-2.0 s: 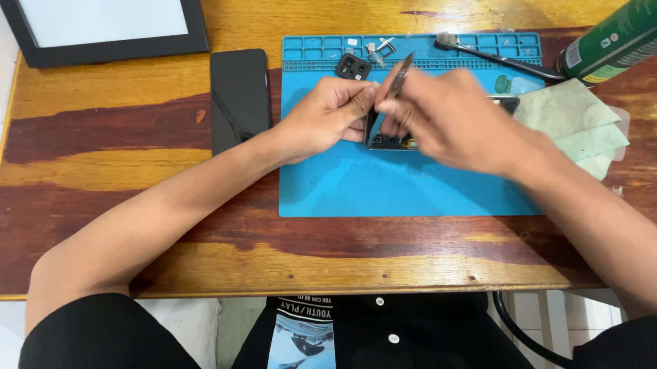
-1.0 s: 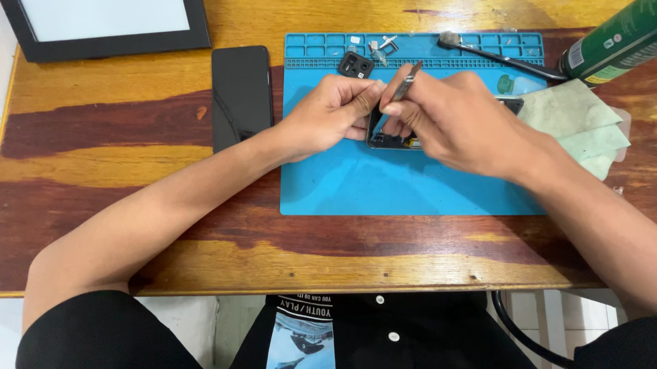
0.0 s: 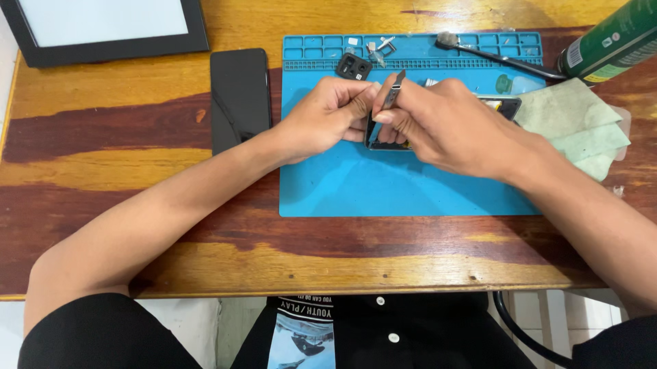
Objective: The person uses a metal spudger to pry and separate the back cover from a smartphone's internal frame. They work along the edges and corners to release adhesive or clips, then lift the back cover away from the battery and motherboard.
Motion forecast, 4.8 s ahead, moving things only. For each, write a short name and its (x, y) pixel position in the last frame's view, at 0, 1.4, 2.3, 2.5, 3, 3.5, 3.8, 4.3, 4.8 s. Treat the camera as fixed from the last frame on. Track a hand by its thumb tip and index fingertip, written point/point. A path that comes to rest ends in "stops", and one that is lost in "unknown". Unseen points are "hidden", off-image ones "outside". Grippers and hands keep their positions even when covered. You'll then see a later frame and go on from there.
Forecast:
opened smartphone with exposed battery: (440, 123) (437, 122) (437, 125) (439, 125) (437, 124) (404, 91) (399, 77) (400, 97) (400, 96)
metal spudger: (387, 108) (424, 127) (429, 126) (430, 128) (447, 127) (530, 66) (512, 63) (468, 101) (456, 115)
left hand: (376, 92)/(390, 116) (376, 97)/(402, 100) (375, 99)/(401, 103) (375, 98)/(402, 103) (381, 98)/(403, 105) (361, 71)/(372, 68) (346, 53)/(367, 56) (361, 67)/(354, 83) (362, 74)/(367, 76)
right hand: (381, 116)/(383, 106) (412, 142)/(403, 135) (418, 135)/(407, 133) (421, 140)/(413, 130) (450, 141)/(447, 128) (524, 63)/(515, 69) (525, 51)/(515, 51) (490, 101)/(476, 89) (470, 120)/(482, 109)

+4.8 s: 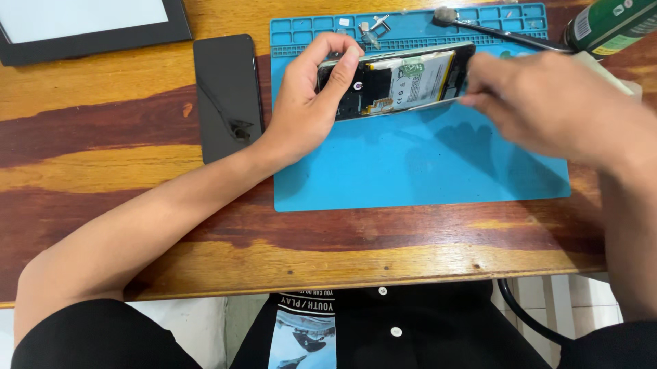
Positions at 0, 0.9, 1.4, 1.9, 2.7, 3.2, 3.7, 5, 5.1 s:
metal spudger: (457, 100) (421, 114) (390, 126) (388, 136) (392, 132) (387, 133) (388, 133) (393, 111) (392, 102)
left hand: (354, 59)/(359, 61) (351, 60)/(373, 62) (352, 56)/(375, 61) (350, 59)/(374, 63) (350, 60)/(375, 64) (348, 59)/(373, 64) (352, 57)/(376, 63) (307, 25)/(376, 59) (307, 26)/(376, 60)
right hand: (472, 105)/(485, 93) (444, 122)/(426, 108) (410, 141)/(397, 118) (404, 153)/(399, 131) (401, 147)/(393, 125) (395, 150)/(393, 133) (393, 145)/(390, 132) (387, 114)/(390, 111) (388, 101)/(394, 103)

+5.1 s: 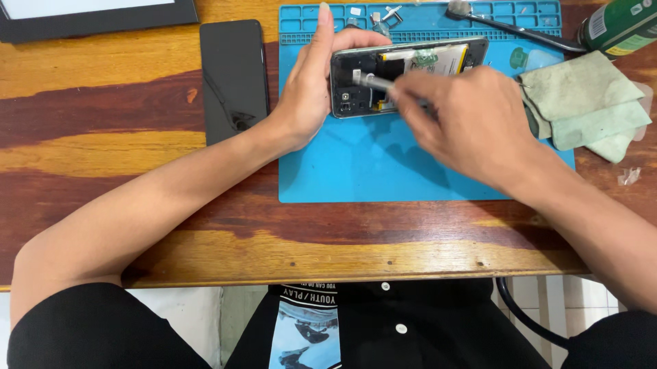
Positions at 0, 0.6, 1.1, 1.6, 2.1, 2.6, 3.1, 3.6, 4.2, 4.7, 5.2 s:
opened smartphone with exposed battery: (409, 75) (409, 82) (409, 83) (407, 85) (407, 87) (409, 88) (407, 88) (403, 86) (403, 85) (397, 84) (396, 85)
metal spudger: (402, 91) (421, 76) (410, 76) (400, 84) (395, 87) (399, 85) (469, 96) (515, 89) (529, 87) (531, 84) (526, 92)
left hand: (319, 8)/(388, 47) (324, 9)/(390, 49) (326, 16)/(391, 53) (322, 18)/(390, 52) (324, 13)/(390, 55) (326, 21)/(392, 56) (379, 64)/(393, 56) (381, 63)/(388, 55) (382, 63)/(388, 52) (377, 60)/(383, 54) (375, 59)/(383, 53)
right hand: (399, 90)/(404, 92) (410, 79)/(427, 72) (397, 80)/(414, 73) (379, 85)/(397, 81) (380, 85)/(398, 81) (380, 84)/(399, 81) (458, 106)/(491, 89) (494, 107)/(526, 81) (508, 105)/(538, 79) (508, 101)/(542, 78) (501, 106)/(537, 87)

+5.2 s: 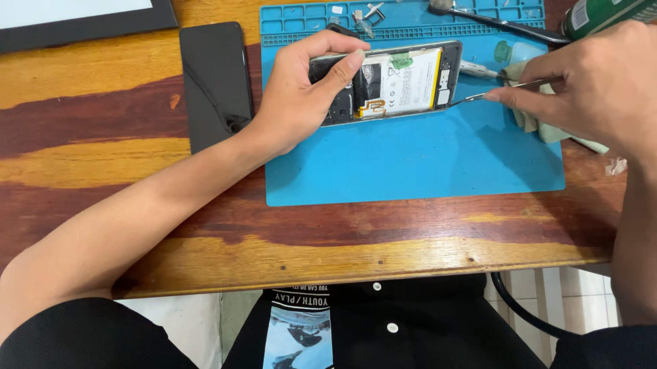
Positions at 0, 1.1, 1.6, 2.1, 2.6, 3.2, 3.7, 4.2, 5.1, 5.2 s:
metal spudger: (516, 87) (514, 92) (512, 104) (501, 105) (498, 105) (500, 104) (490, 105) (496, 102) (489, 103) (496, 101)
left hand: (360, 59)/(368, 52) (359, 58)/(365, 52) (372, 73)/(364, 56) stops
right hand: (491, 102)/(527, 82) (497, 105)/(531, 86) (493, 108)/(503, 98) (465, 108)/(500, 101) (464, 108)/(499, 106) (463, 110)/(500, 105) (457, 111)/(481, 94) (464, 110)/(493, 100) (454, 112)/(483, 102) (453, 112)/(485, 104)

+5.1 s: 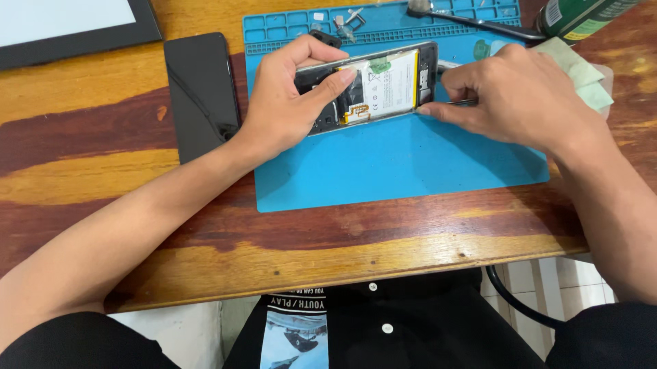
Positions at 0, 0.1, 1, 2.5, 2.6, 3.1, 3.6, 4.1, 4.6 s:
metal spudger: (467, 103) (474, 101) (476, 92) (472, 101) (481, 95) (476, 99) (476, 99) (468, 99) hidden
right hand: (435, 113)/(462, 102) (434, 113)/(464, 104) (453, 110)/(482, 88) (449, 110)/(477, 91) (452, 111)/(479, 90) (450, 113)/(479, 87) (448, 112)/(477, 90) (443, 110)/(475, 94) (459, 84)/(490, 75)

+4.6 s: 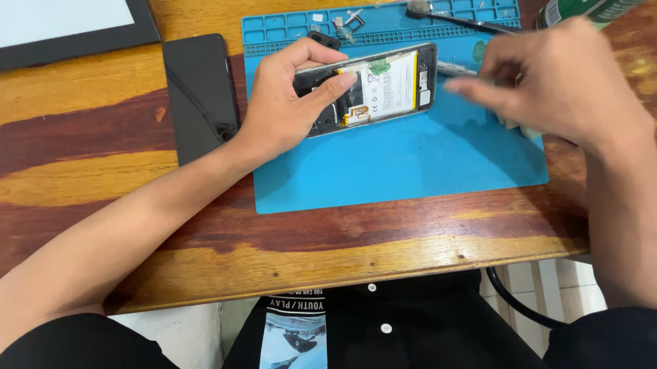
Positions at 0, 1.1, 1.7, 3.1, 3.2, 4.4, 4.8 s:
opened smartphone with exposed battery: (364, 89) (374, 94) (376, 76) (343, 62) (346, 61) (333, 59) (332, 54)
metal spudger: hidden (504, 27) (490, 34) (454, 76) (464, 70) (453, 65) (455, 58)
left hand: (349, 79)/(344, 65) (352, 137)/(352, 60) (356, 69)/(351, 25) (358, 89)/(359, 53) (358, 92)/(360, 58) (352, 84)/(354, 63) (350, 79)/(350, 59)
right hand: (460, 84)/(492, 75) (515, 24)/(488, 49) (517, 22)/(495, 38) (427, 90)/(419, 86) (428, 84)/(420, 79) (424, 76)/(413, 75) (424, 68)/(414, 72)

